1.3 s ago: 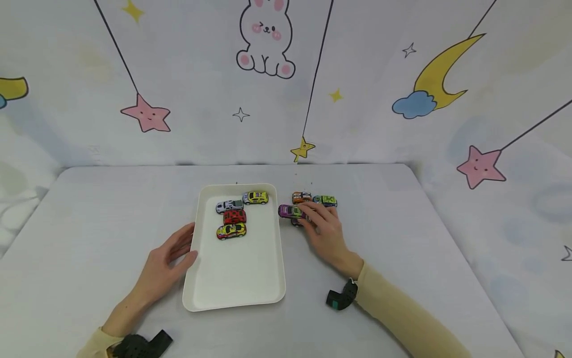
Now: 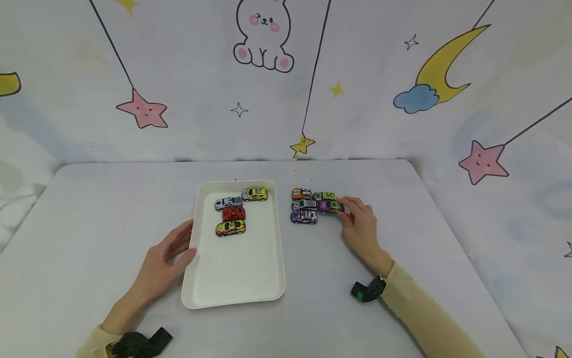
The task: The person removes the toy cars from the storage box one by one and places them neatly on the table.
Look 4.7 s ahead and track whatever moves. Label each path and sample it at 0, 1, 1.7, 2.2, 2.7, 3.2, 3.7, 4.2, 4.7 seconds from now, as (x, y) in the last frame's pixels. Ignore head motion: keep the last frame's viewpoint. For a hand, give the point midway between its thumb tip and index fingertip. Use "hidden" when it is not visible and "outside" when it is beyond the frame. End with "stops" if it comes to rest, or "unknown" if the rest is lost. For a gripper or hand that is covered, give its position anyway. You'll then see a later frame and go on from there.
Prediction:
right hand: (341, 207) (336, 209) (335, 208) (335, 207) (305, 220) (263, 221) (260, 202) (261, 197) (264, 200)

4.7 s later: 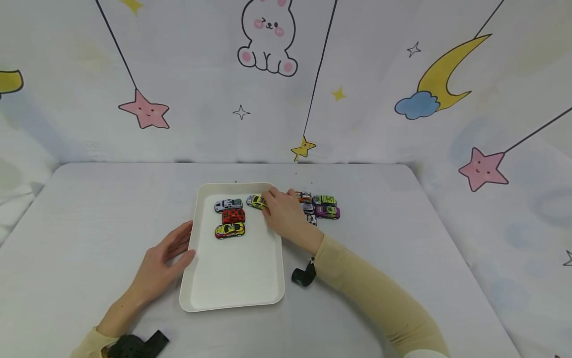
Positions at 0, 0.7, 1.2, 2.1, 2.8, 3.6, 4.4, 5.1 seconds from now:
yellow and white toy car: (258, 202) (258, 204) (258, 203) (257, 196) (264, 204) (293, 217) (332, 222) (329, 225)
right hand: (265, 203) (264, 204) (263, 205) (263, 198) (270, 205) (304, 219) (342, 225) (339, 228)

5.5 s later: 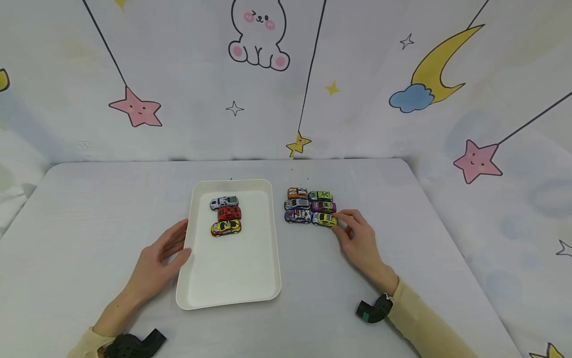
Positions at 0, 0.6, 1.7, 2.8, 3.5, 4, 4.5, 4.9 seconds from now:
right hand: (335, 222) (337, 220) (285, 237) (242, 228) (234, 230) (231, 229) (231, 233) (232, 233)

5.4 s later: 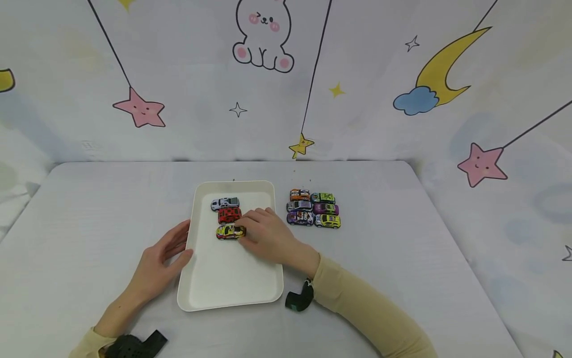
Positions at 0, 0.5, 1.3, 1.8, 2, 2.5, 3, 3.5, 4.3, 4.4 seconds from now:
yellow toy car with red trim: (231, 232) (233, 226) (290, 205) (326, 200) (336, 199) (350, 199) stops
right hand: (238, 233) (241, 228) (300, 208) (337, 201) (347, 200) (362, 198) stops

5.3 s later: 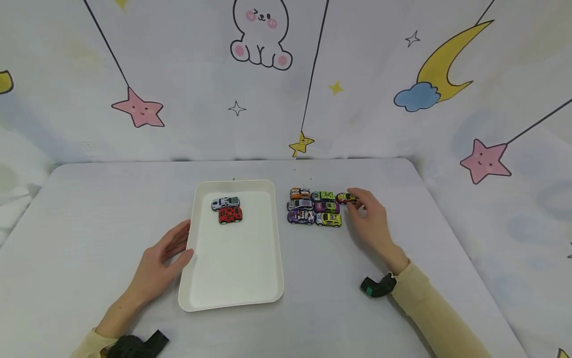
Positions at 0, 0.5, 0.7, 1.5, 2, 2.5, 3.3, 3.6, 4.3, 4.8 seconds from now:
red toy car: (230, 215) (230, 215) (230, 215) (229, 215) (229, 215) (229, 219) (236, 222) (241, 224) (247, 221) (262, 216)
right hand: (351, 198) (305, 205) (284, 209) (231, 215) (235, 217) (236, 223) (243, 226) (246, 226) (254, 224) (271, 220)

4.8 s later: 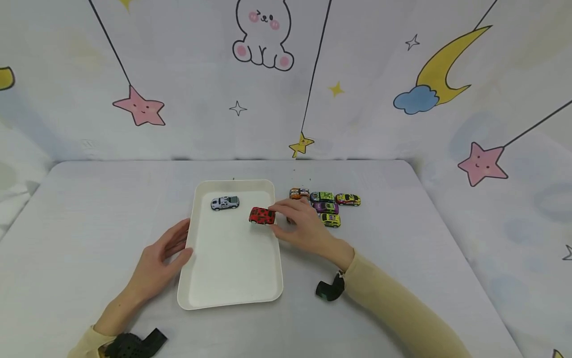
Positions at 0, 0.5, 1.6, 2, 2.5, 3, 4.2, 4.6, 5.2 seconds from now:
red toy car: (262, 216) (296, 211) (347, 209) stops
right hand: (271, 220) (305, 215) (356, 215) (360, 214) (360, 215) (360, 214) (354, 212) (314, 224) (272, 220)

